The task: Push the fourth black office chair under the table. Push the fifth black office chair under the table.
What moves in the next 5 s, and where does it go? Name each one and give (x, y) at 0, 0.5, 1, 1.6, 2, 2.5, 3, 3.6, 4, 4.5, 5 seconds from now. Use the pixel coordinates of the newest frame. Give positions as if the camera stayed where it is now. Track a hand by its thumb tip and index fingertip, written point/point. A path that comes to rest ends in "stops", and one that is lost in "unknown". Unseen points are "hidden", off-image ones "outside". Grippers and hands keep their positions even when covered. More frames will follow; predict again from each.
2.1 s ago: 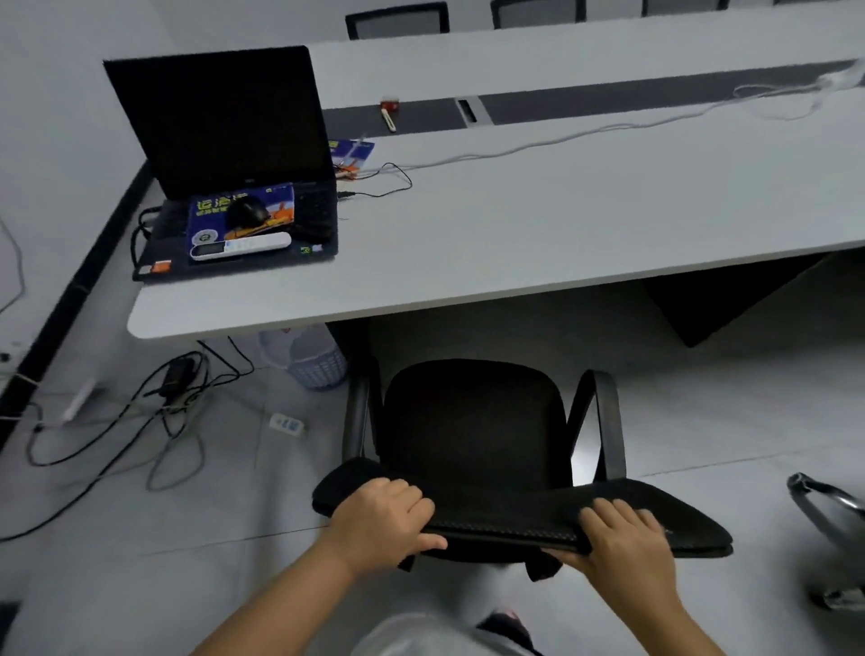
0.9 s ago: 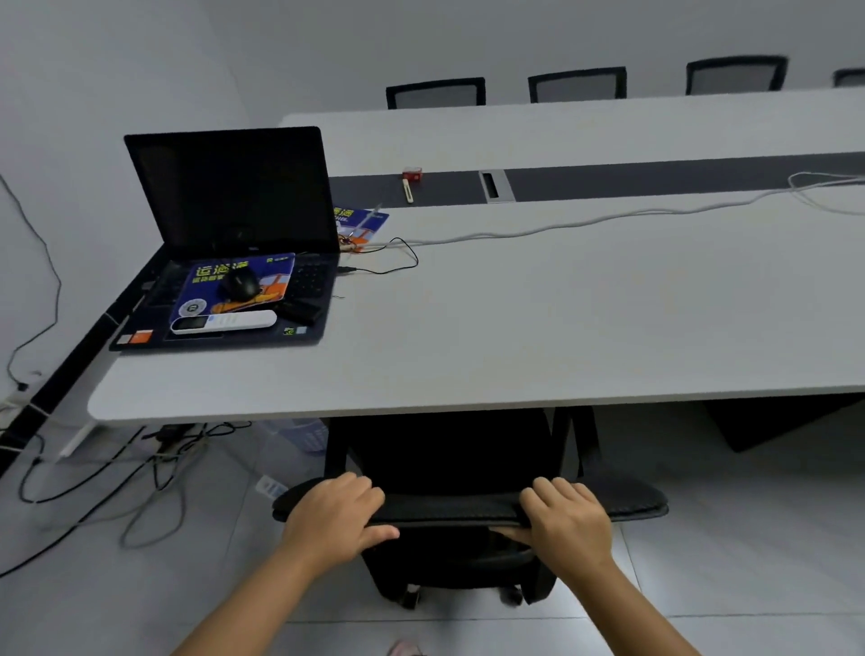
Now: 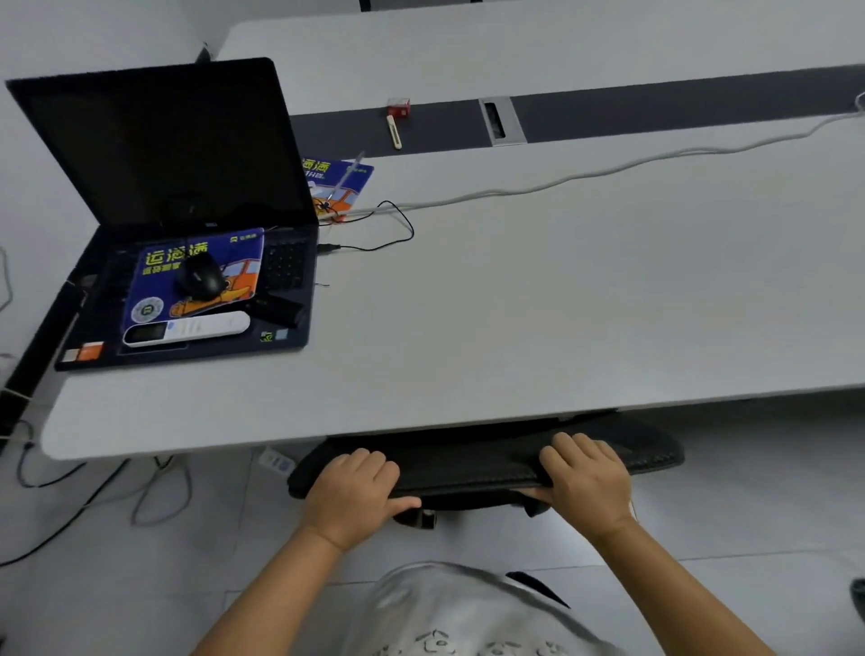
left hand: (422, 481)/(379, 482) (529, 594)/(537, 584) outside unknown
right hand: (509, 465)/(554, 462) (574, 562)/(585, 541) outside unknown

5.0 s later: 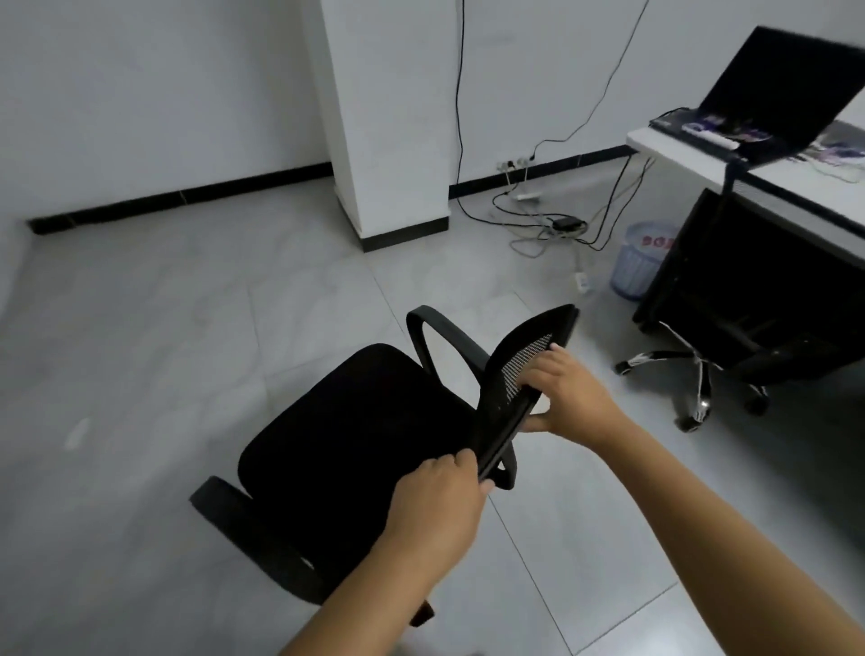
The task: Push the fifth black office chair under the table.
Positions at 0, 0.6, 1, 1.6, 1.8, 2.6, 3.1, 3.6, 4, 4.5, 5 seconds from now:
black mesh office chair: (392, 446) (399, 456) (462, 481) (575, 569) (634, 603) outside outside outside outside outside outside
left hand: (493, 470)/(466, 457) (281, 502)/(265, 481) (324, 491)/(313, 445) (586, 567)/(544, 508) (714, 616)/(653, 547) outside outside outside outside outside outside
right hand: (496, 419)/(521, 395) (382, 545)/(416, 523) (408, 637)/(431, 617) outside outside outside outside outside outside outside outside

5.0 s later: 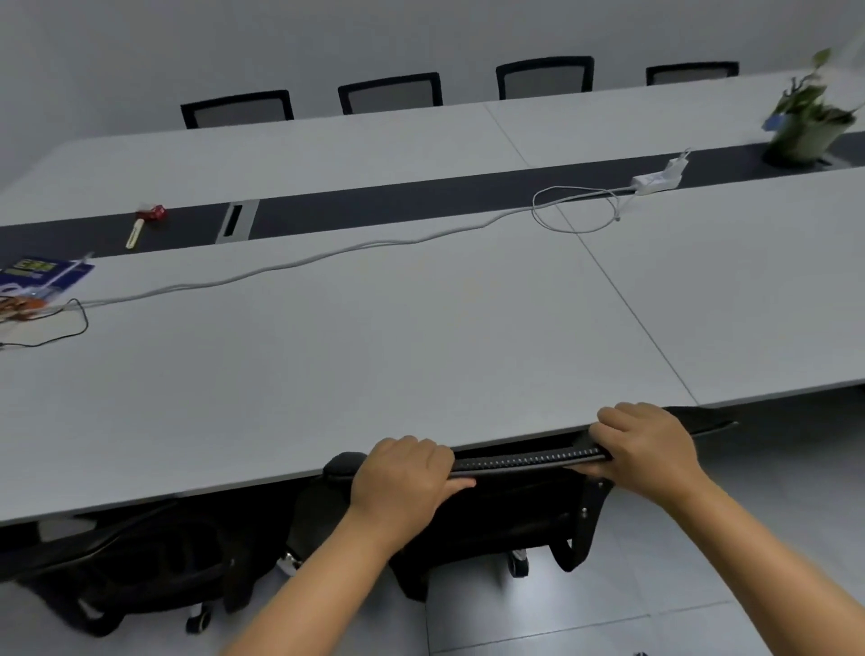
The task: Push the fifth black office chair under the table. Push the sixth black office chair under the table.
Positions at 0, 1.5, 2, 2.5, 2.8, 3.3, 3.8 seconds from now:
black mesh office chair: (503, 498) (576, 503) stops
left hand: (478, 458)/(428, 477) outside outside outside outside outside outside
right hand: (562, 438)/(607, 445) outside unknown

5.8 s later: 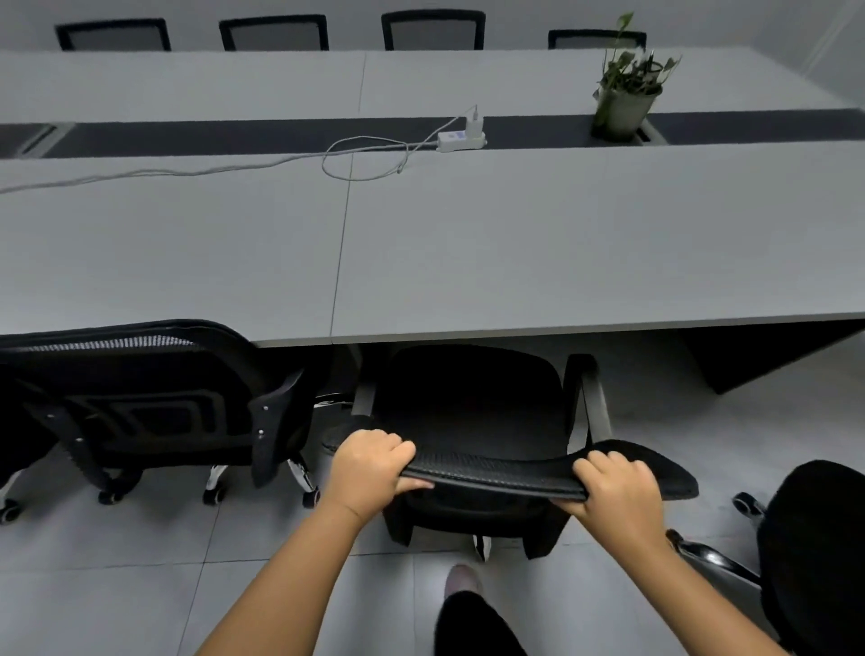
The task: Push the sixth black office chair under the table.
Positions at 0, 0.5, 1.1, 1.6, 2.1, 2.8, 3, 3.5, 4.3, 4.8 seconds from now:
black mesh office chair: (473, 446) (478, 400) (475, 393) (591, 411) stops
black mesh office chair: (814, 548) (814, 548) (814, 548) (814, 548) (814, 548) (814, 548) (814, 548) (814, 548) (814, 548) outside
left hand: (433, 473)/(392, 465) (458, 338)/(416, 357) (465, 336)/(425, 356) (499, 570)/(511, 566) outside unknown
right hand: (553, 502)/(589, 492) (539, 360)/(569, 349) (544, 361)/(573, 343) (524, 616)/(540, 587) outside unknown

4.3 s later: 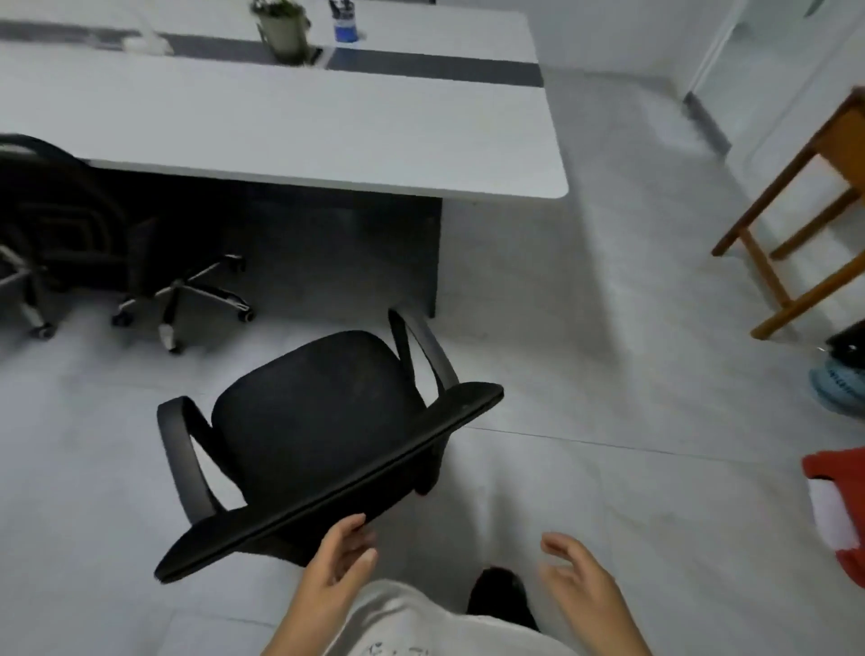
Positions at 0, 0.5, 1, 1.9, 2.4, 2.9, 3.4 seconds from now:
black mesh office chair: (324, 446) (341, 442) (331, 426) (312, 306) (311, 284) (355, 271) (350, 270)
left hand: (371, 550)/(372, 520) (270, 505)/(271, 530) (201, 445)/(191, 471) (190, 210)/(189, 239) (193, 151)/(190, 176) (247, 162)/(231, 157) (241, 141)/(235, 159)
right hand: (533, 568)/(537, 541) (434, 421)/(447, 431) (373, 410)/(403, 404) (294, 215)/(328, 247) (279, 171)/(310, 205) (330, 150)/(356, 167) (328, 155)/(352, 170)

